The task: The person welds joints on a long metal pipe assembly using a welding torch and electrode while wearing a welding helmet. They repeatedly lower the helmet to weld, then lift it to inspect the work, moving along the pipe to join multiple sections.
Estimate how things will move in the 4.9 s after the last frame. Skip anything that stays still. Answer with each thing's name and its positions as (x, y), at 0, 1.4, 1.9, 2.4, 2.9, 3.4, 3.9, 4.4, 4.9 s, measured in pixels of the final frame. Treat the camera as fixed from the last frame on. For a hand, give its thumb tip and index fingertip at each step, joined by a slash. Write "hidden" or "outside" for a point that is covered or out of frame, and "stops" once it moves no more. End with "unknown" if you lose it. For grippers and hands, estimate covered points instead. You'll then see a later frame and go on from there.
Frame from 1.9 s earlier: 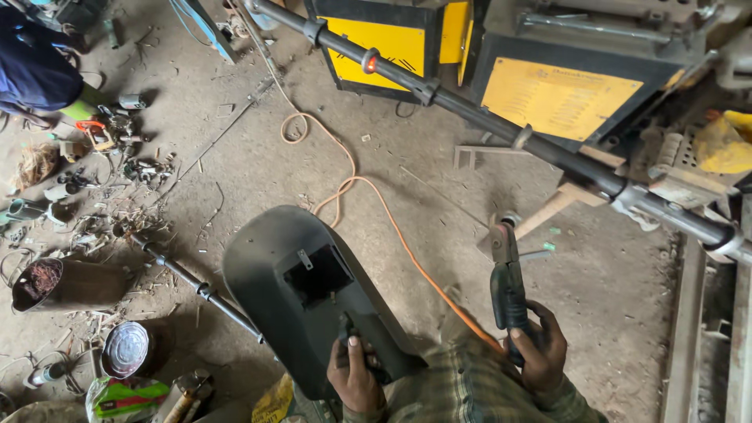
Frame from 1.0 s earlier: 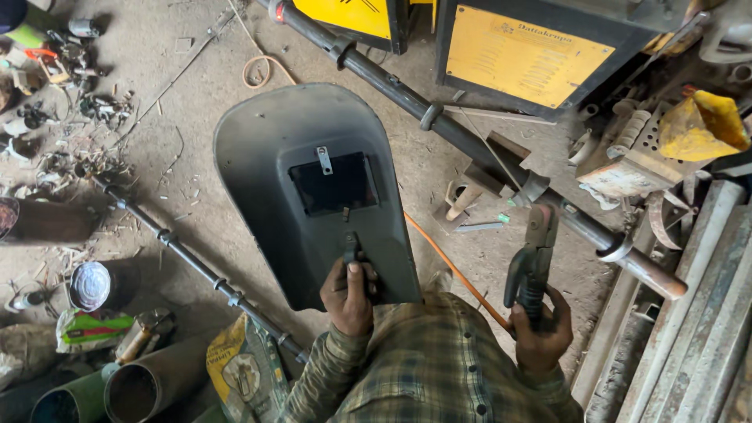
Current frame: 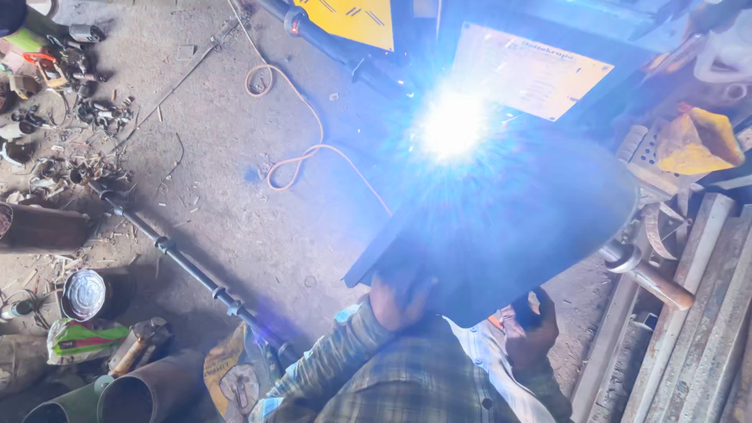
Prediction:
electrode holder with welding rod: (524, 308) (528, 316) (530, 317) (529, 320) stops

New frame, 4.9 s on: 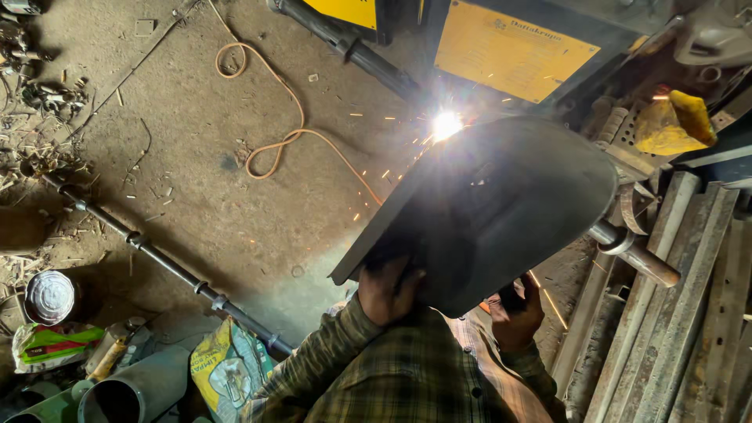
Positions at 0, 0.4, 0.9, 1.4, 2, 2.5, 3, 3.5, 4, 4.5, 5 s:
black handheld welding shield: (488, 211) (487, 210) (484, 209) (485, 212) (422, 188) (412, 182) (376, 203) (370, 256) (397, 270) (442, 279) (473, 291)
electrode holder with welding rod: (511, 297) (510, 294) (508, 294) (508, 297) (574, 300) (601, 346) (696, 382) (644, 342) (651, 356) (691, 398) (608, 343)
left hand: (419, 273)/(410, 256) (416, 273)/(408, 255) (415, 271)/(408, 255) (417, 272)/(414, 253) (409, 257)/(402, 242) (422, 268)/(423, 259) (404, 288)/(406, 277) (396, 317)/(402, 315) (424, 336)/(427, 325) (461, 356)/(462, 344) (491, 368)/(488, 352)
right hand: (495, 286)/(516, 269) (493, 287)/(517, 270) (496, 287)/(515, 270) (495, 288)/(515, 271) (551, 335)/(579, 321) (574, 381)/(606, 372) (655, 407)/(680, 403) (619, 370)/(629, 360) (623, 389)/(644, 375) outside (591, 376)/(618, 360)

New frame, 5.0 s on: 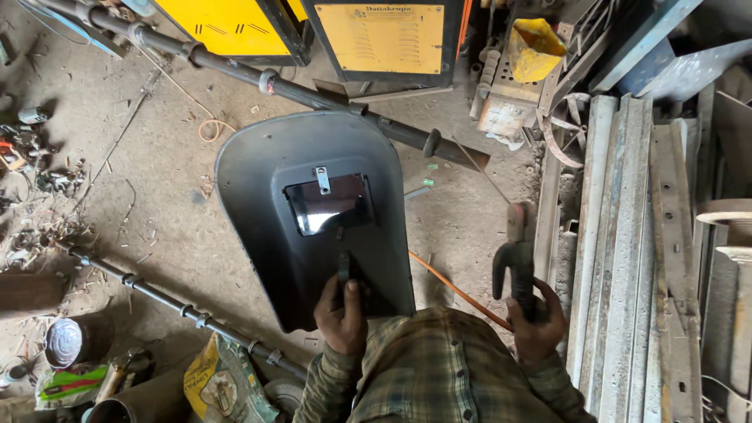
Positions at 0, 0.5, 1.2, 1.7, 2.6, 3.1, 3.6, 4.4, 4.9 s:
black handheld welding shield: (320, 217) (417, 214) (493, 234) (492, 224) (497, 215) (489, 211) (485, 206) stops
left hand: (351, 281)/(356, 274) (397, 286)/(388, 272) (429, 294)/(423, 269) (432, 288)/(423, 270) (430, 287)/(417, 266) (424, 283)/(419, 265) (423, 281)/(418, 264) (428, 284)/(424, 275) (428, 278)/(421, 261)
right hand: (510, 301)/(533, 279) (501, 296)/(521, 274) (518, 294)/(523, 276) (509, 286)/(516, 271) (505, 265)/(519, 241) (512, 259)/(523, 236) (512, 262)/(524, 240) (504, 261)/(515, 237) (502, 263)/(514, 238)

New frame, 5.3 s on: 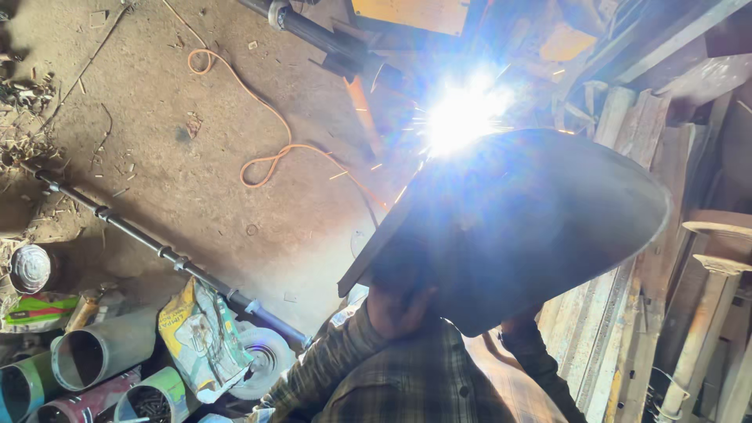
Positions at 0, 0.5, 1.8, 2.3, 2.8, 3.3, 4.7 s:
black handheld welding shield: (510, 223) (512, 224) (438, 192) (325, 275) (311, 299) (343, 256) (345, 268)
electrode holder with welding rod: hidden hidden (518, 252) (429, 239) (325, 259) (327, 260) (328, 290)
long metal pipe with collars: (305, 28) (305, 28) (305, 28) (305, 28) (305, 28) (305, 28) (372, 92)
left hand: (427, 288)/(425, 263) (431, 289)/(432, 273) (395, 267)/(384, 253) (328, 299)/(314, 300) (334, 305)/(345, 290) (329, 265)/(330, 276) (336, 288)/(345, 295)
right hand: (500, 266)/(519, 243) (499, 265)/(517, 242) (501, 266)/(523, 244) (443, 268)/(447, 238) (355, 281)/(351, 248) (413, 246)/(426, 227) (509, 225)/(507, 221)

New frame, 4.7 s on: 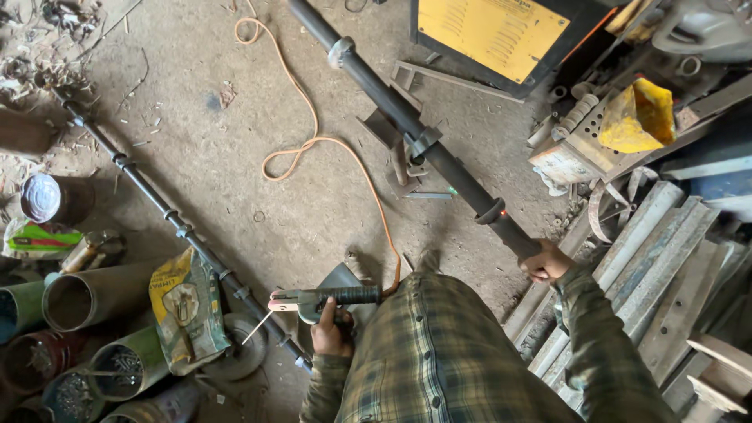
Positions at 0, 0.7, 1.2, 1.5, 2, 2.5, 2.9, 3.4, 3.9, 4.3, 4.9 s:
black handheld welding shield: (341, 282) (354, 277) (352, 281) (351, 280) (311, 318) (308, 316) (328, 287) (330, 275) (340, 258) (330, 280) (282, 297)
electrode holder with welding rod: (320, 301) (314, 289) (316, 293) (319, 293) (319, 287) (317, 286) (310, 296) (310, 283) (325, 279) (388, 288) (554, 407)
long metal pipe with collars: (394, 108) (397, 94) (393, 92) (380, 94) (351, 85) (347, 75) (412, 113) stops
left hand: (328, 300)/(335, 310) (321, 291)/(326, 306) (322, 295)/(331, 307) (327, 294)/(337, 309) (329, 285)/(337, 294) (326, 283)/(333, 291) (320, 291)/(329, 303) (327, 287)/(325, 299) (341, 305)/(339, 306) (320, 291)/(320, 279) (286, 293)/(286, 305)
right hand: (522, 266)/(521, 261) (516, 263)/(527, 229) (520, 278)/(516, 259) (513, 267)/(510, 245) (501, 248)/(505, 240) (499, 238)/(500, 221) (522, 226)/(522, 216) (397, 299)/(397, 280) (352, 315)/(351, 280) (376, 317)/(394, 295) outside/(541, 399)

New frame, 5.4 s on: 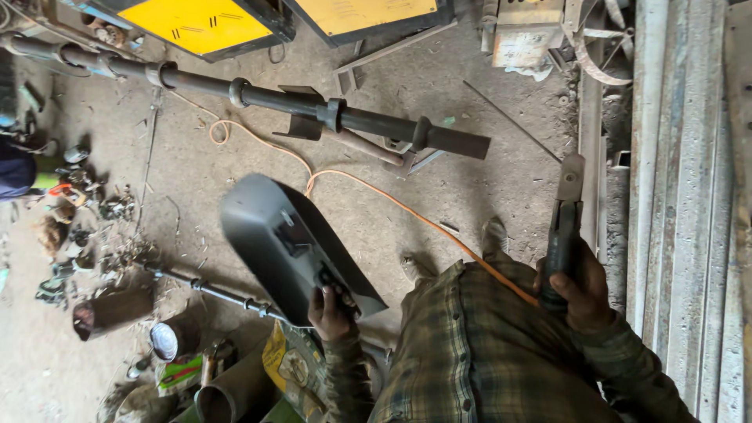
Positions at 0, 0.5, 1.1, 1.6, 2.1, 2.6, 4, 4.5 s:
black handheld welding shield: (296, 249) (288, 222) (315, 215) (489, 236) (487, 233) (487, 232) (496, 211) (488, 213)
electrode holder with welding rod: (564, 233) (521, 225) (515, 220) hidden hidden hidden hidden hidden
left hand: (326, 288)/(334, 290) (332, 282)/(344, 290) (356, 286)/(359, 281) (441, 310)/(422, 304) (463, 324)/(430, 303) (455, 319)/(426, 296) (451, 307)/(432, 286) (451, 306)/(428, 296)
right hand: (555, 279)/(552, 244) (511, 272)/(534, 222) (508, 264)/(531, 214) (516, 269)/(521, 231) (515, 276)/(517, 248) (518, 267)/(519, 246) (522, 265)/(523, 234) (506, 268)/(511, 222)

